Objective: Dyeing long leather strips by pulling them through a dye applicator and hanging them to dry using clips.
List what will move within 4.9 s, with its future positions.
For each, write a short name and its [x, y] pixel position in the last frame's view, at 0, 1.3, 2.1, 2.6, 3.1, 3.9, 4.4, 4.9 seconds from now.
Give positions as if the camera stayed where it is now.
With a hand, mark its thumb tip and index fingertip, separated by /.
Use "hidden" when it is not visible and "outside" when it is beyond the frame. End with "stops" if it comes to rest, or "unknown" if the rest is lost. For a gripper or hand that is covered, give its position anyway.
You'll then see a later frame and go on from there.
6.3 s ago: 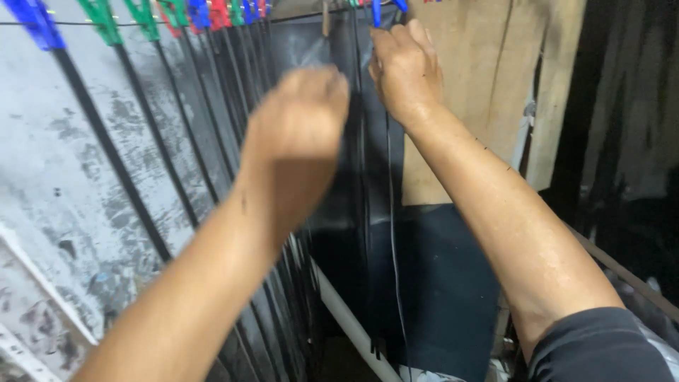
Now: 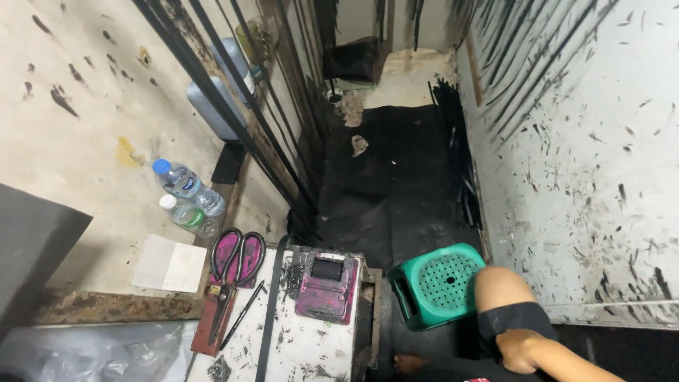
black leather strip with tan underside: hidden hidden hidden hidden outside outside outside [403, 365]
right hand: [510, 357]/[515, 356] [394, 242]/[397, 228] unknown

